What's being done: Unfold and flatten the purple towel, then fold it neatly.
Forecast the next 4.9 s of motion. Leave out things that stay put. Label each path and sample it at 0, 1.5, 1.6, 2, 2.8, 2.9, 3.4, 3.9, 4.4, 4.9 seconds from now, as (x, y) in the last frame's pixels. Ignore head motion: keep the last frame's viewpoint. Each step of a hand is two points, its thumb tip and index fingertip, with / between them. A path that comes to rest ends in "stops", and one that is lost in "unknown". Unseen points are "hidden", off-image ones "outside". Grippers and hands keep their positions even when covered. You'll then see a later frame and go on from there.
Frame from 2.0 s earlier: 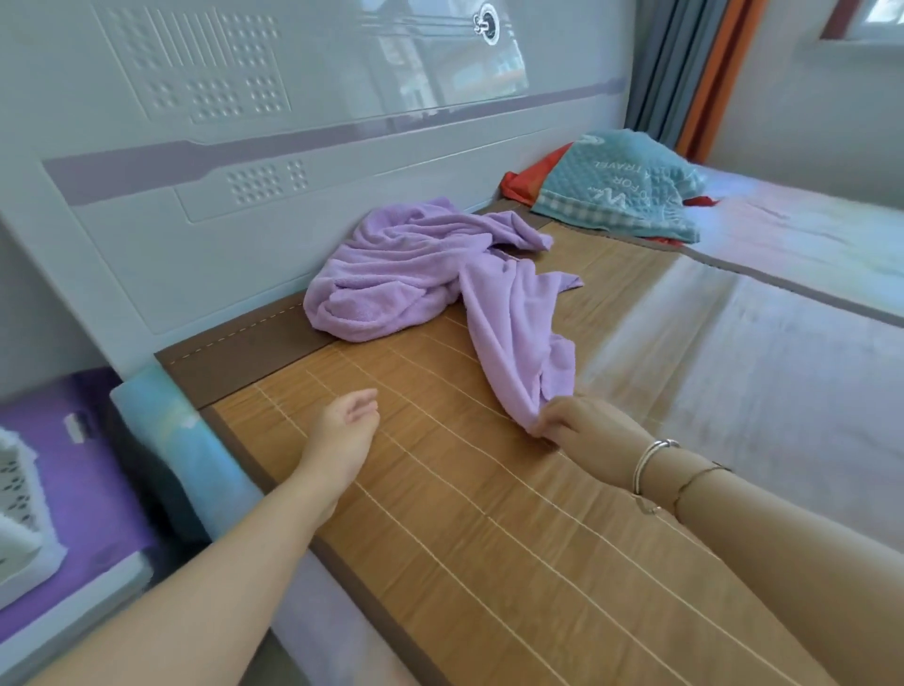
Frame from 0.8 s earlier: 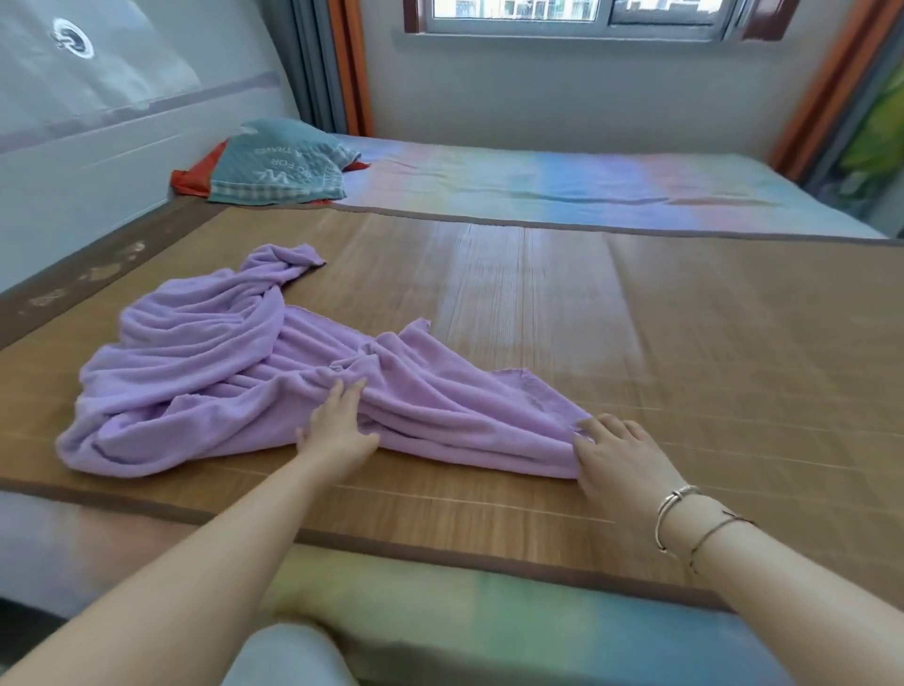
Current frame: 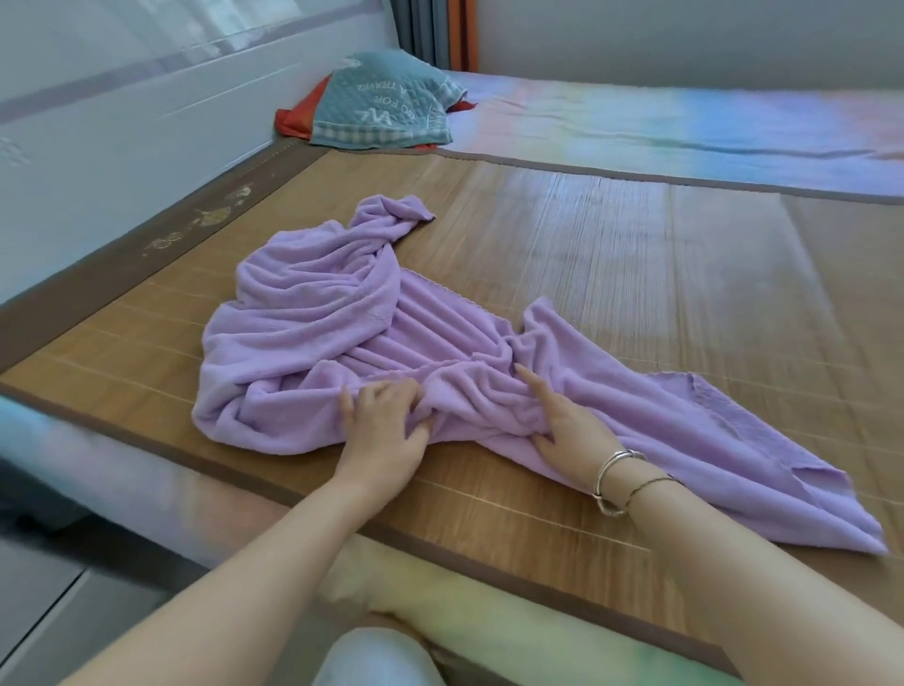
purple towel: (445, 361) (610, 507) (618, 517) (730, 633) (734, 405) (698, 356) outside (716, 213) (700, 348) (712, 400)
left hand: (431, 412)/(418, 415) (527, 587)/(511, 558) (531, 561)/(519, 558) (678, 660)/(595, 565) (424, 209)/(421, 231) (437, 223)/(439, 248) outside (533, 282)/(535, 281) (553, 474)/(555, 461) (663, 485)/(594, 514)
right hand: (536, 428)/(514, 362) (797, 629)/(772, 573) (783, 574)/(765, 533) outside outside outside outside outside outside outside

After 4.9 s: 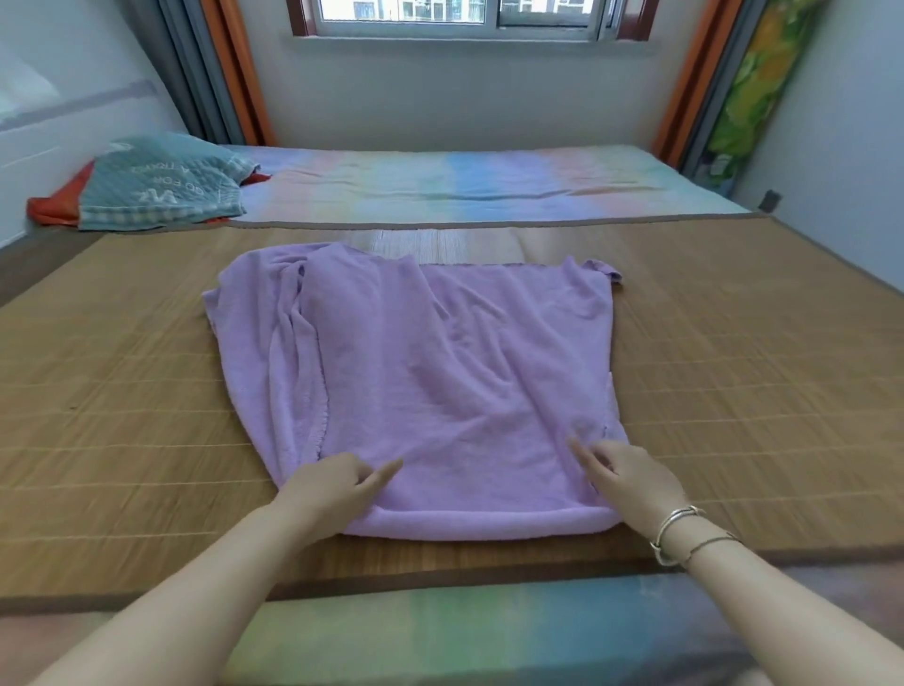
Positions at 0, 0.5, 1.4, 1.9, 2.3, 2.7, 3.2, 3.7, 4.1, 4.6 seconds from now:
purple towel: (424, 389) (422, 393) (443, 381) (497, 357) (575, 345) (699, 360) (797, 323) (790, 324) (759, 329) (677, 317)
left hand: (398, 462)/(359, 504) (448, 452)/(439, 412) (549, 438)/(550, 417) (606, 344)/(631, 346) (649, 333)/(655, 343) (749, 286)/(750, 294) (895, 347)/(901, 323) (874, 371)/(869, 339) (863, 375)/(828, 378) (664, 390)/(639, 386)
right hand: (567, 445)/(602, 480) (593, 396)/(603, 410) (743, 441)/(755, 420) (622, 372)/(632, 374) (736, 364)/(753, 363) (859, 346)/(877, 354) outside outside outside (726, 388)/(717, 386)

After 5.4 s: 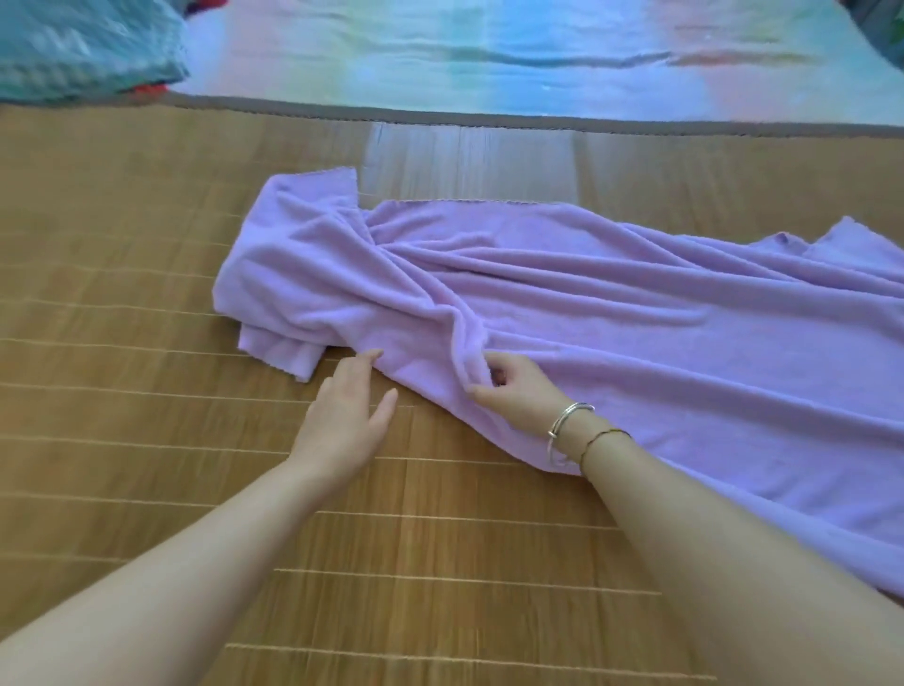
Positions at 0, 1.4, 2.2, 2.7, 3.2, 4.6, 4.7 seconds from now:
purple towel: (593, 339) (314, 349) (349, 403) (316, 351) (285, 308) (128, 389) (135, 390)
left hand: (395, 390)/(379, 346) outside/(48, 393) (185, 334)/(170, 368) (93, 255)/(53, 262) (91, 361)/(39, 339) outside outside
right hand: (470, 380)/(483, 387) (28, 475)/(32, 489) (254, 347)/(265, 319) (214, 206)/(211, 206) (147, 350)/(151, 345) outside outside/(9, 625)

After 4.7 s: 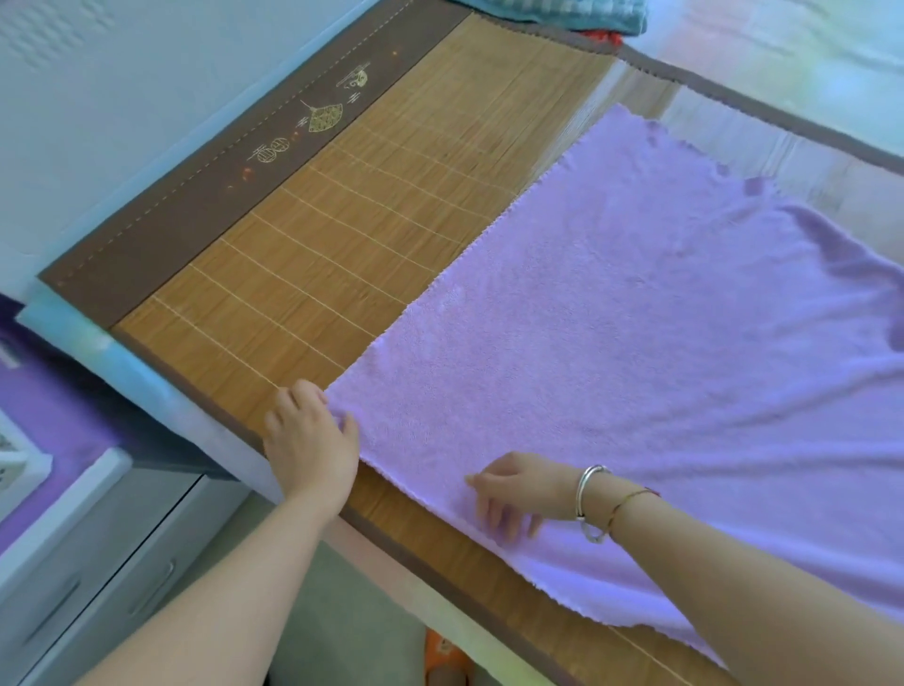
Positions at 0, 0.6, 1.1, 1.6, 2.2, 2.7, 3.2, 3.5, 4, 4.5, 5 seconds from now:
purple towel: (664, 382) (574, 453) (574, 453) (574, 453) outside outside outside outside outside (736, 437) (666, 396)
left hand: (340, 417)/(321, 408) (707, 382)/(709, 353) outside outside outside outside outside outside unknown
right hand: (465, 480)/(482, 519) (879, 455)/(862, 466) outside outside outside outside outside outside unknown

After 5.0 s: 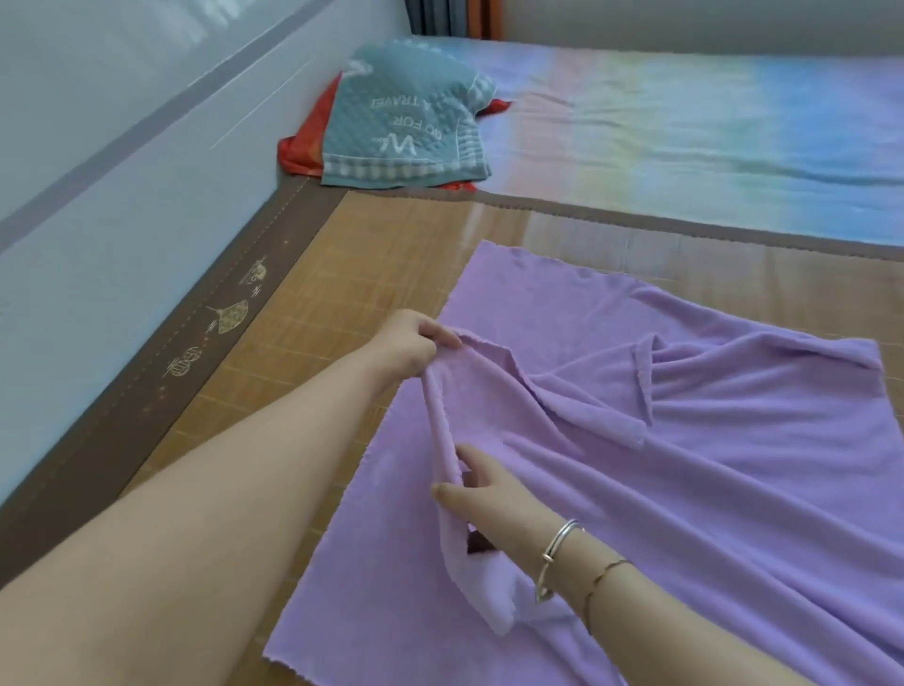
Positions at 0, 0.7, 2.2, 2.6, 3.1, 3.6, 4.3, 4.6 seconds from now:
purple towel: (607, 488) (590, 468) (590, 468) (590, 468) (562, 477) (591, 520) (645, 610) (648, 629)
left hand: (418, 351)/(460, 347) (344, 436)/(358, 417) (399, 639)/(409, 614) outside/(622, 644) outside outside outside outside
right hand: (439, 487)/(428, 468) (387, 519)/(411, 504) (532, 625)/(518, 630) outside/(719, 673) outside outside outside outside

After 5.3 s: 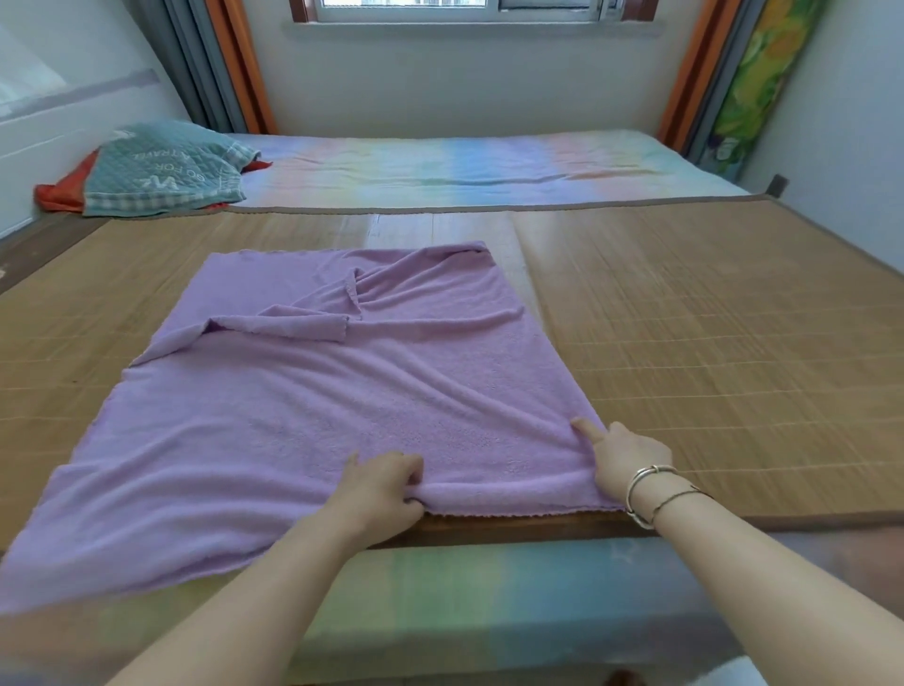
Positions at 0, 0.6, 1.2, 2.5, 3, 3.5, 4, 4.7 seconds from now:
purple towel: (332, 403) (356, 424) (354, 369) (339, 357) (378, 377) (378, 377) (391, 381) (400, 364)
left hand: (412, 495)/(411, 488) (357, 447)/(356, 445) (290, 334)/(283, 319) (236, 264)/(233, 267) (274, 268)/(275, 253) (416, 282)/(372, 269) (426, 280)/(383, 275) (428, 260)/(400, 249)
right hand: (606, 449)/(573, 415) (499, 431)/(482, 392) (364, 322)/(383, 313) (258, 269)/(256, 261) (351, 252)/(335, 244) (523, 274)/(532, 283) (523, 267)/(526, 259) (504, 222)/(506, 226)

